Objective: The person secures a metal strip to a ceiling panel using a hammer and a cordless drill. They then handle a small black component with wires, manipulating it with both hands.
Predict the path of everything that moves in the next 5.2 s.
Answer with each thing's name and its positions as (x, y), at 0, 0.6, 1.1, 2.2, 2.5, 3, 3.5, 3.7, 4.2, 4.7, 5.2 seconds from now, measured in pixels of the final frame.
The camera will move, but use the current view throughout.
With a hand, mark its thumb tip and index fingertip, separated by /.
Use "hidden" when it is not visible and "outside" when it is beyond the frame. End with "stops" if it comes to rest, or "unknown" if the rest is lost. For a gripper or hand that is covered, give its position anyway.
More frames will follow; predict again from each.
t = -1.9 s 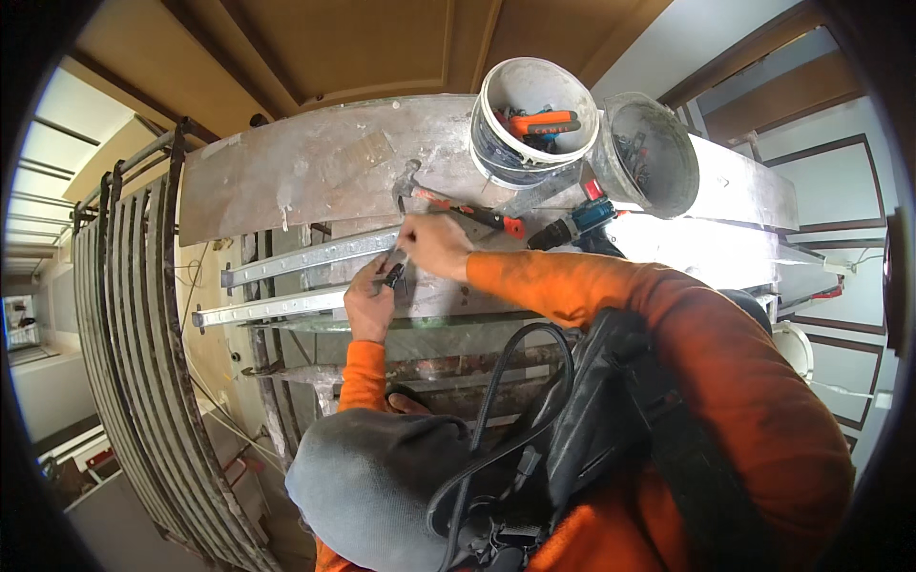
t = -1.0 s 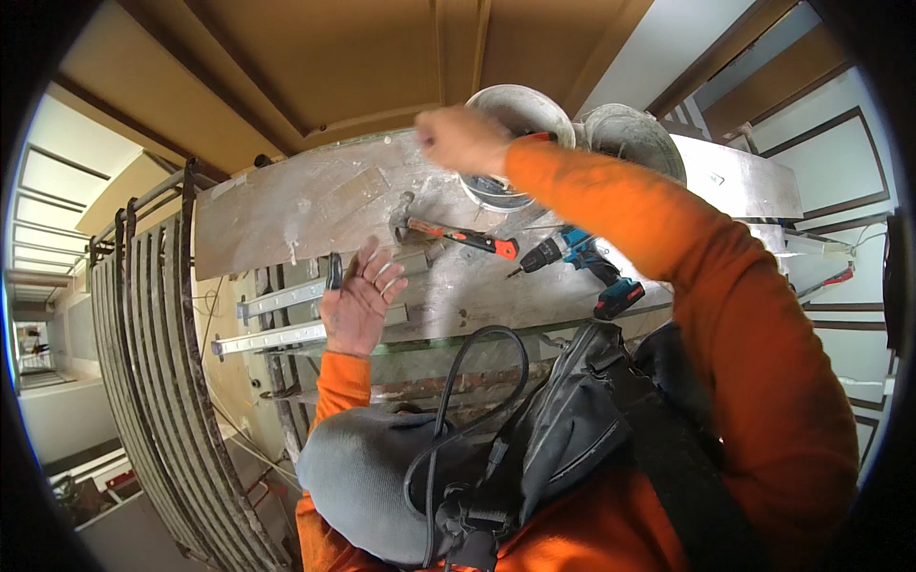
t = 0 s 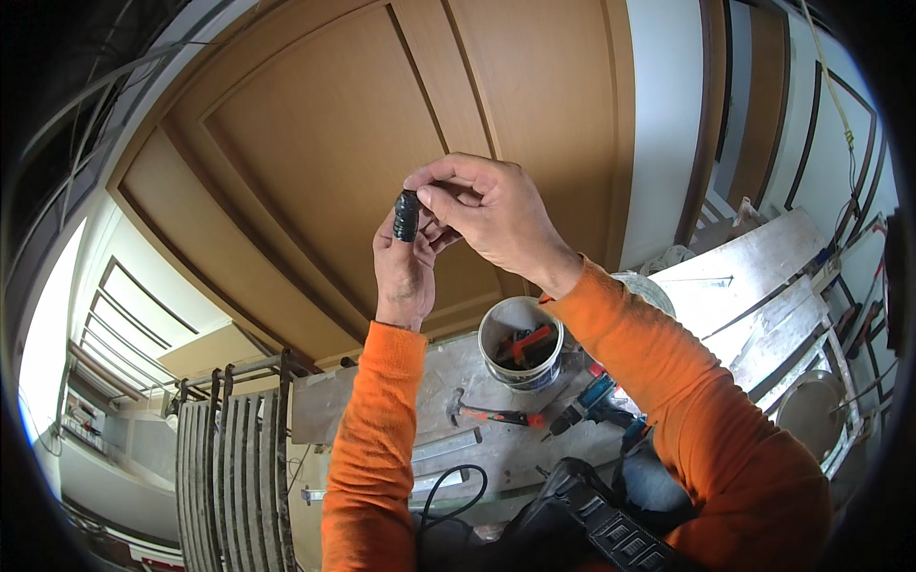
left hand: (405, 205)/(431, 190) (399, 220)/(399, 210) (402, 222)/(404, 219) (332, 238)/(415, 189) (330, 245)/(419, 196) (360, 233)/(465, 207) (363, 231)/(459, 205) (367, 231)/(458, 213) (379, 224)/(458, 210) (382, 223)/(460, 210) (386, 223)/(464, 213)
right hand: (425, 196)/(413, 190) (415, 205)/(425, 196) (478, 148)/(479, 145) (368, 246)/(365, 227) (367, 248)/(362, 230) (389, 227)/(384, 214) (387, 234)/(379, 219) (398, 229)/(380, 214) (404, 238)/(393, 229) (408, 236)/(404, 225) (415, 238)/(410, 229)

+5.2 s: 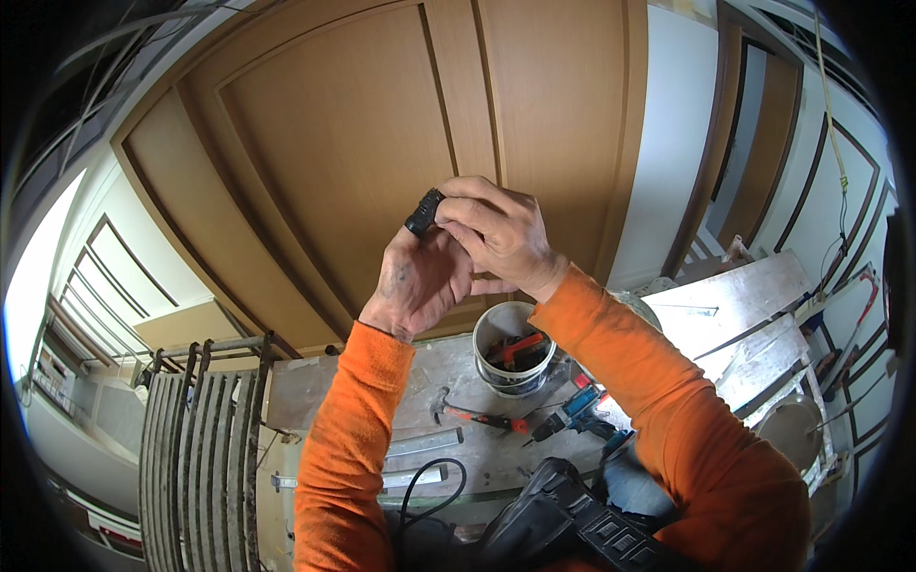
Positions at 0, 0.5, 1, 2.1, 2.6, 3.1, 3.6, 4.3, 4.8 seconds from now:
left hand: (424, 202)/(494, 205) (394, 202)/(438, 177) (405, 199)/(401, 172) (395, 216)/(424, 201) (447, 184)/(470, 170) (462, 178)/(489, 154) (469, 156)/(515, 139) (477, 173)/(517, 174) (476, 173)/(515, 172)
right hand: (446, 221)/(444, 211) (418, 206)/(413, 199) (419, 208)/(414, 209) (406, 213)/(402, 212) (395, 179)/(402, 174) (492, 167)/(491, 144) (493, 175)/(493, 157) (503, 184)/(513, 177) (499, 183)/(506, 172)

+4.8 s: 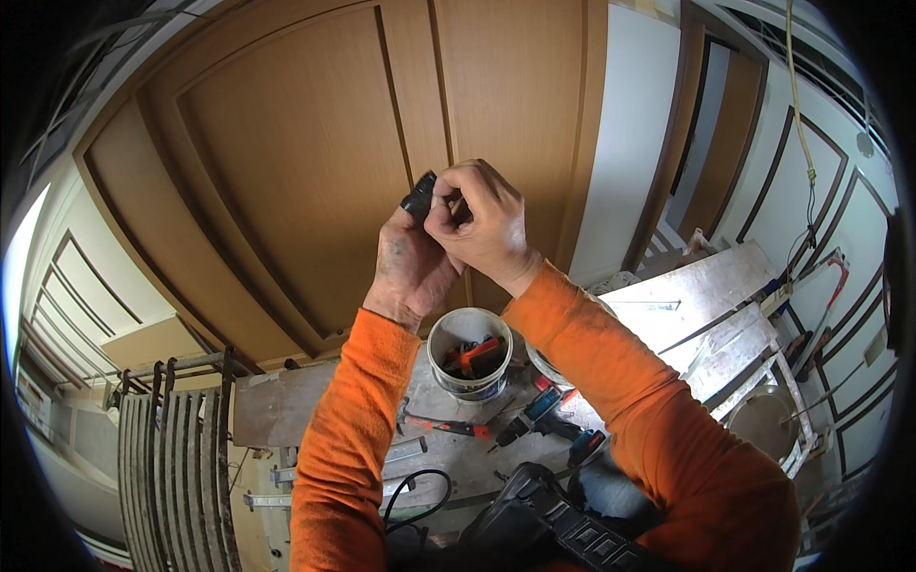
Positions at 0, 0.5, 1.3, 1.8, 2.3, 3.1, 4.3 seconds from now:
strip of black electrical tape: hidden hidden (440, 179) (436, 206) (449, 233) (465, 224) (455, 261)
left hand: (414, 185)/(453, 182) (386, 183)/(432, 171) (424, 208)/(445, 188) (406, 224)/(436, 181) (414, 253)/(446, 210) (441, 294)/(451, 270) (404, 248)/(412, 208)
right hand: (437, 194)/(442, 183) (406, 181)/(412, 180) (446, 155)/(449, 162) (448, 164)/(449, 172) (453, 189)/(455, 196) (502, 157)/(502, 160) (422, 224)/(429, 222)

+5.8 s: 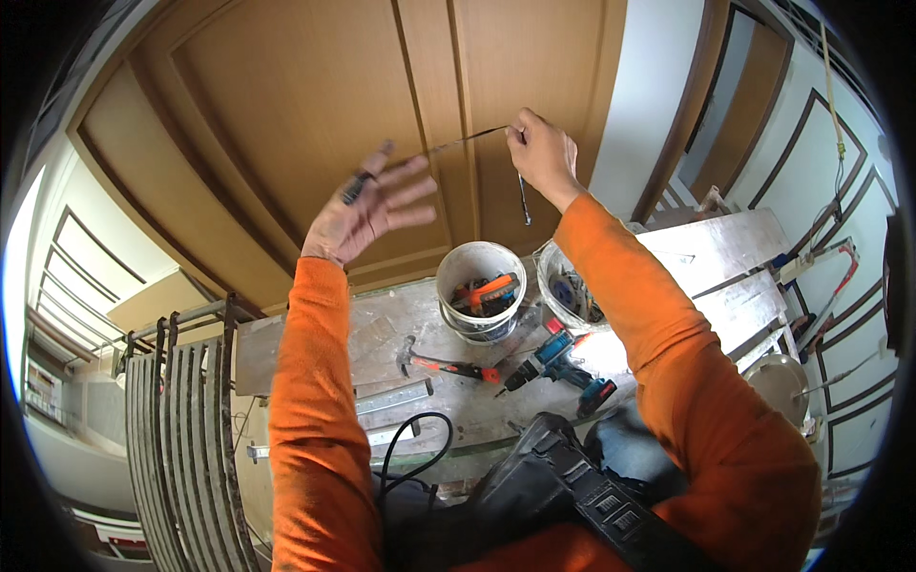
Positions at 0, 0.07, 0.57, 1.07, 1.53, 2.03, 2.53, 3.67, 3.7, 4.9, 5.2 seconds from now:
strip of black electrical tape: (504, 129) (519, 125) (559, 130) (430, 179) (376, 201) hidden hidden hidden hidden hidden hidden
left hand: (372, 182)/(402, 152) (415, 221)/(439, 183) (282, 203)/(299, 191) (395, 167)/(432, 171) (355, 146)/(373, 155) (312, 219)/(330, 228) (285, 223)/(318, 227) (357, 161)/(368, 159) (356, 162)/(364, 159) (320, 175)/(288, 194) (329, 229)/(279, 233)
right hand: (513, 126)/(523, 130) (522, 122)/(531, 126) (567, 95)/(570, 97) (450, 115)/(440, 118) (418, 211)/(405, 212) (334, 212)/(317, 178) (435, 448)/(418, 454) (370, 161)/(355, 148) (369, 162)/(355, 148) (357, 174)/(349, 159) (359, 222)/(351, 215)

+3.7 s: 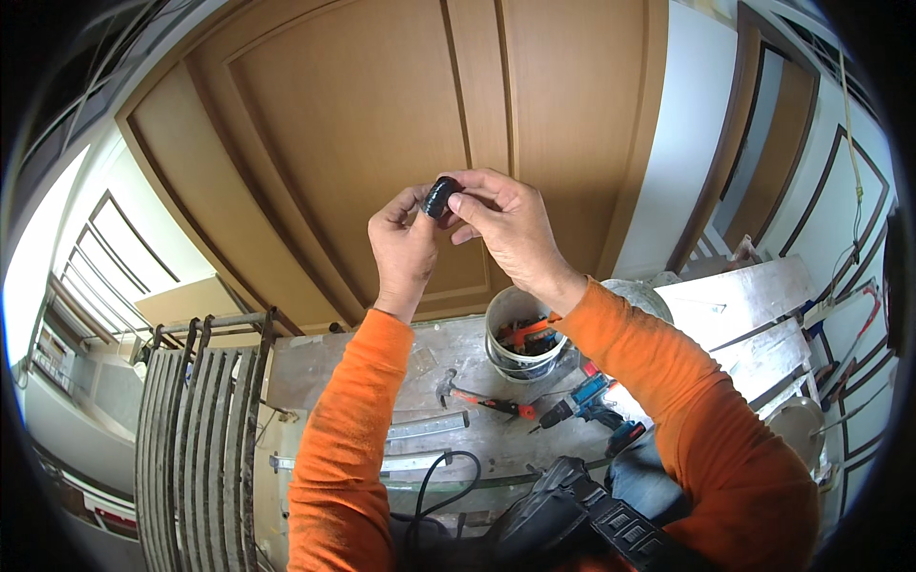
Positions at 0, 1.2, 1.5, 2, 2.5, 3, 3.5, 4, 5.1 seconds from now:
left hand: (439, 194)/(443, 192) (413, 203)/(383, 215) (421, 253)/(375, 250) (418, 275)/(392, 258) (421, 274)/(384, 260) (346, 229)/(451, 135) (374, 341)/(450, 176) (386, 359)/(434, 221) (520, 280)/(506, 276)
right hand: (456, 196)/(441, 181) (452, 207)/(444, 192) (454, 251)/(446, 243) (462, 268)/(460, 261) (452, 262)/(453, 250) (418, 262)/(417, 221) (415, 333)/(400, 312) (406, 334)/(378, 310) (572, 291)/(560, 272)

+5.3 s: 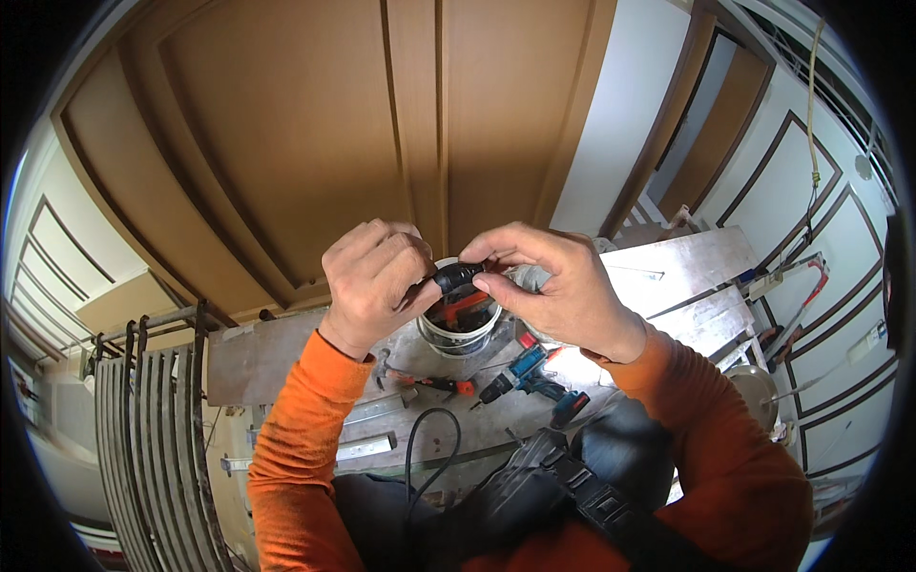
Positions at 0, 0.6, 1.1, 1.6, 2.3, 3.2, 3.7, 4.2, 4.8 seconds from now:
left hand: (434, 269)/(415, 271) (436, 259)/(414, 270) (450, 252)/(433, 274) (448, 255)/(444, 288) (449, 253)/(435, 277) (433, 250)/(426, 299) (431, 261)/(411, 320) (436, 262)/(412, 330) (440, 268)/(420, 325)
right hand: (486, 282)/(472, 254) (469, 266)/(470, 247) (472, 258)/(469, 233) (473, 254)/(467, 236) (467, 265)/(465, 240) (472, 258)/(466, 238) (461, 266)/(459, 245) (464, 266)/(469, 259) (481, 258)/(475, 244)

